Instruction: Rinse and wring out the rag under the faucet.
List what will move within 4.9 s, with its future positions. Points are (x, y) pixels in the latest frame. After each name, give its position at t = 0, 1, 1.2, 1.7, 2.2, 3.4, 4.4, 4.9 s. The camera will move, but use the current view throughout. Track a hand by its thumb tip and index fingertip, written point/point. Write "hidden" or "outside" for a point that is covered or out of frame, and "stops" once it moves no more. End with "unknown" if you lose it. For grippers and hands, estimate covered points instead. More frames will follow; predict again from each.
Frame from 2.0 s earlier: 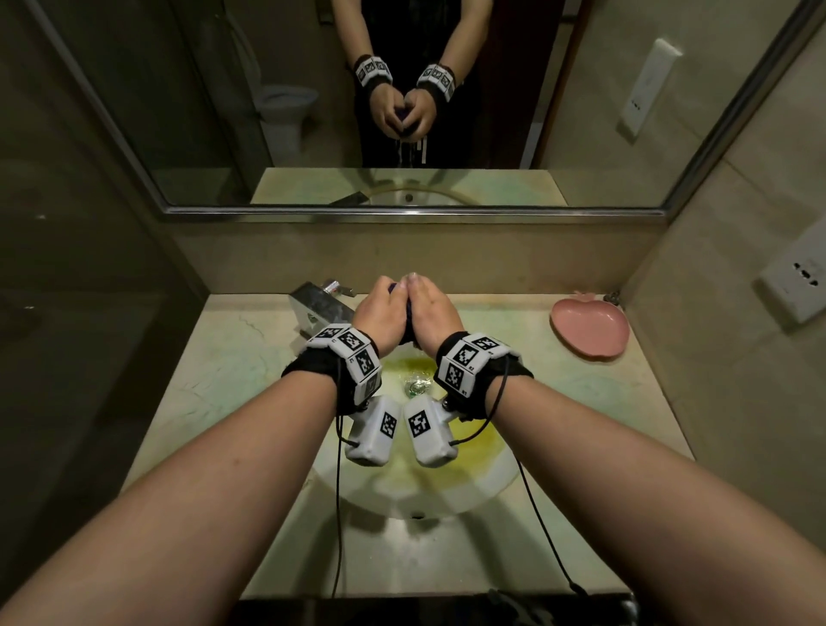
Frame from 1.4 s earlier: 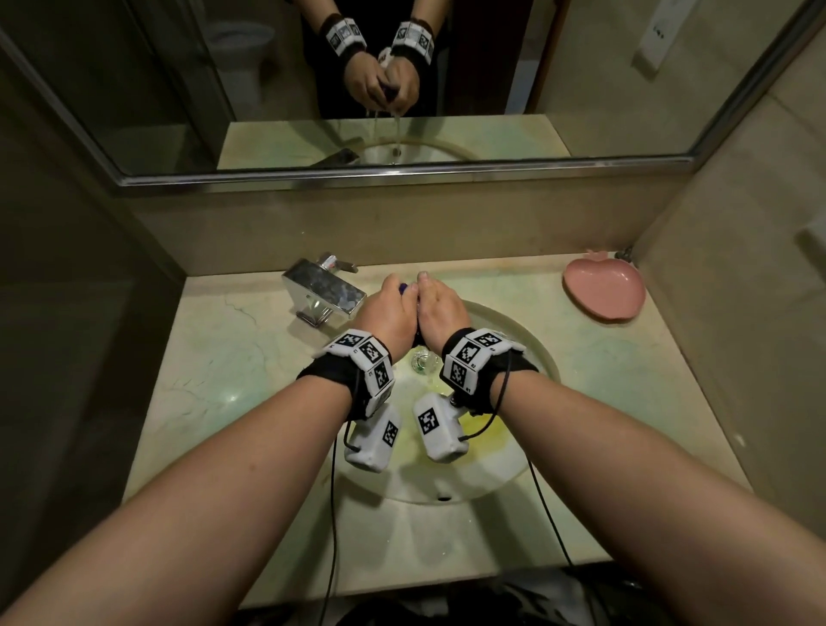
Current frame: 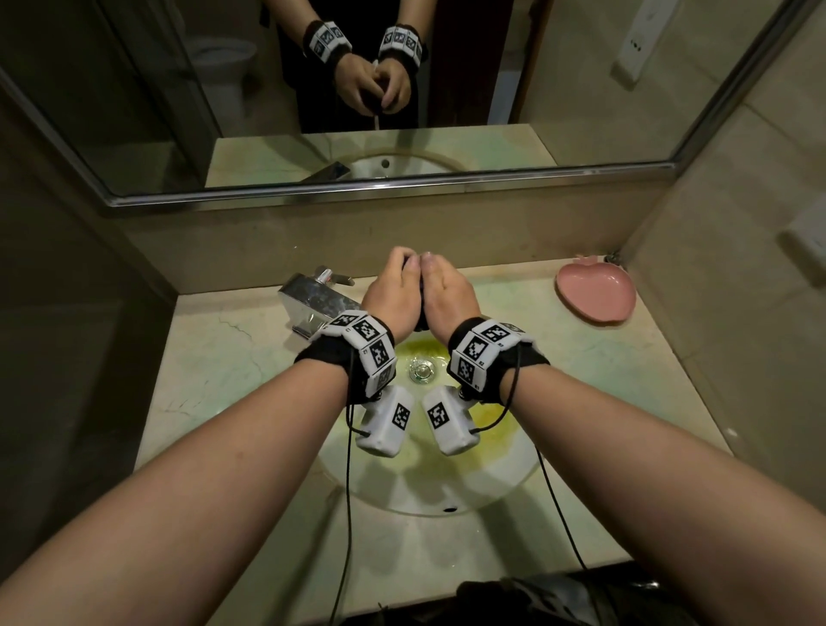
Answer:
dark purple rag: (421, 302) (427, 296) (425, 289) (428, 296) (423, 303) (432, 269) (446, 277) (453, 282)
left hand: (414, 252)/(419, 261) (428, 294)/(415, 291) (419, 287)/(407, 278) (420, 295)/(417, 251) (427, 283)/(406, 260) (449, 288)/(416, 243) (441, 259)/(428, 276) (446, 253)/(444, 237)
right hand: (428, 253)/(411, 268) (458, 254)/(459, 266) (478, 249)/(479, 258) (440, 271)/(442, 272) (438, 272)/(436, 270) (453, 247)/(445, 232) (451, 256)/(441, 282) (452, 247)/(437, 255)

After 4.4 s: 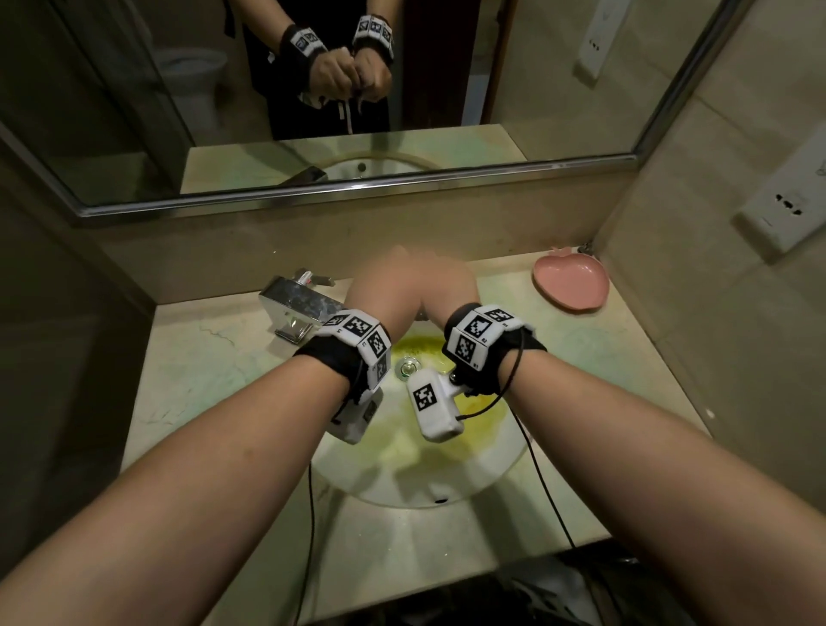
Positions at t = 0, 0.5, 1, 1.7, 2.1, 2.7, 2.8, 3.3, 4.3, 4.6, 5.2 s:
dark purple rag: (423, 270) (430, 274) (409, 267) (414, 257) (417, 275) (411, 255) (410, 254) (419, 272) (407, 260) (414, 255) (421, 254)
left hand: (416, 252)/(405, 269) (421, 245)/(419, 231) (390, 210)/(424, 244) (412, 225)/(408, 239) (411, 249)/(387, 215) (398, 204)/(405, 227) (397, 214)/(403, 225) (419, 235)/(412, 228) (405, 213)/(425, 246) (404, 229)/(419, 241) (405, 205)/(423, 230)
right hand: (427, 249)/(419, 276) (427, 239)/(413, 249) (412, 247)/(416, 249) (430, 222)/(413, 251) (423, 242)/(413, 262) (414, 238)/(411, 208) (415, 235)/(408, 217) (426, 250)/(417, 267) (422, 243)/(413, 227) (402, 264)/(393, 229) (417, 227)/(410, 216)

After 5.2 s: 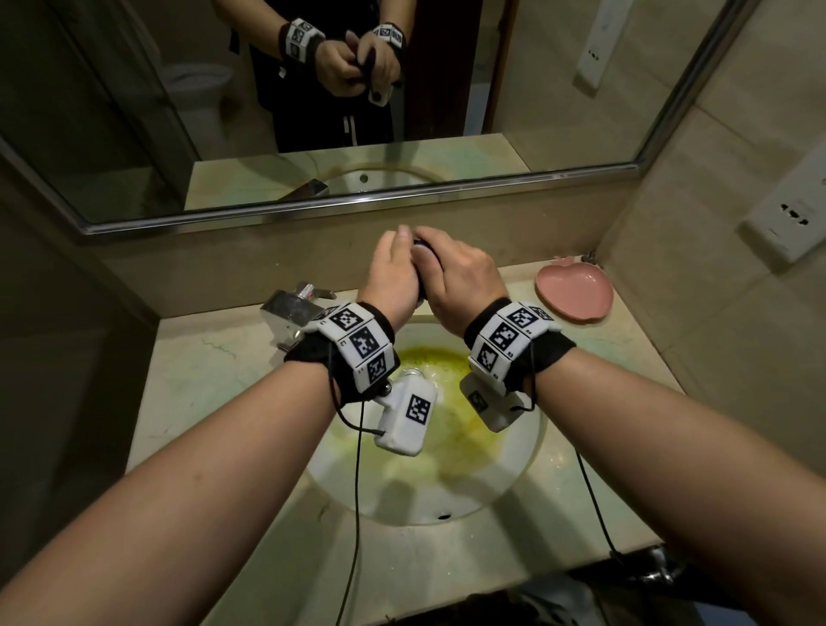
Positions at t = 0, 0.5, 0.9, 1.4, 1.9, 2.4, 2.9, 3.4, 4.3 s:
dark purple rag: (419, 270) (414, 265) (409, 261) (404, 257) (408, 279) (411, 301) (410, 267) (454, 285) (555, 283)
left hand: (403, 221)/(421, 246) (404, 217)/(399, 245) (411, 227)/(404, 248) (399, 220)/(415, 235) (401, 230)/(403, 243) (402, 257)/(409, 232) (399, 259)/(401, 240) (444, 264)/(441, 246) (543, 254)/(544, 247)
right hand: (415, 244)/(409, 231) (419, 218)/(418, 250) (421, 236)/(415, 262) (415, 234)/(413, 236) (415, 233)/(409, 258) (414, 262)/(406, 284) (424, 247)/(415, 252) (455, 283)/(457, 252) (561, 272)/(555, 260)

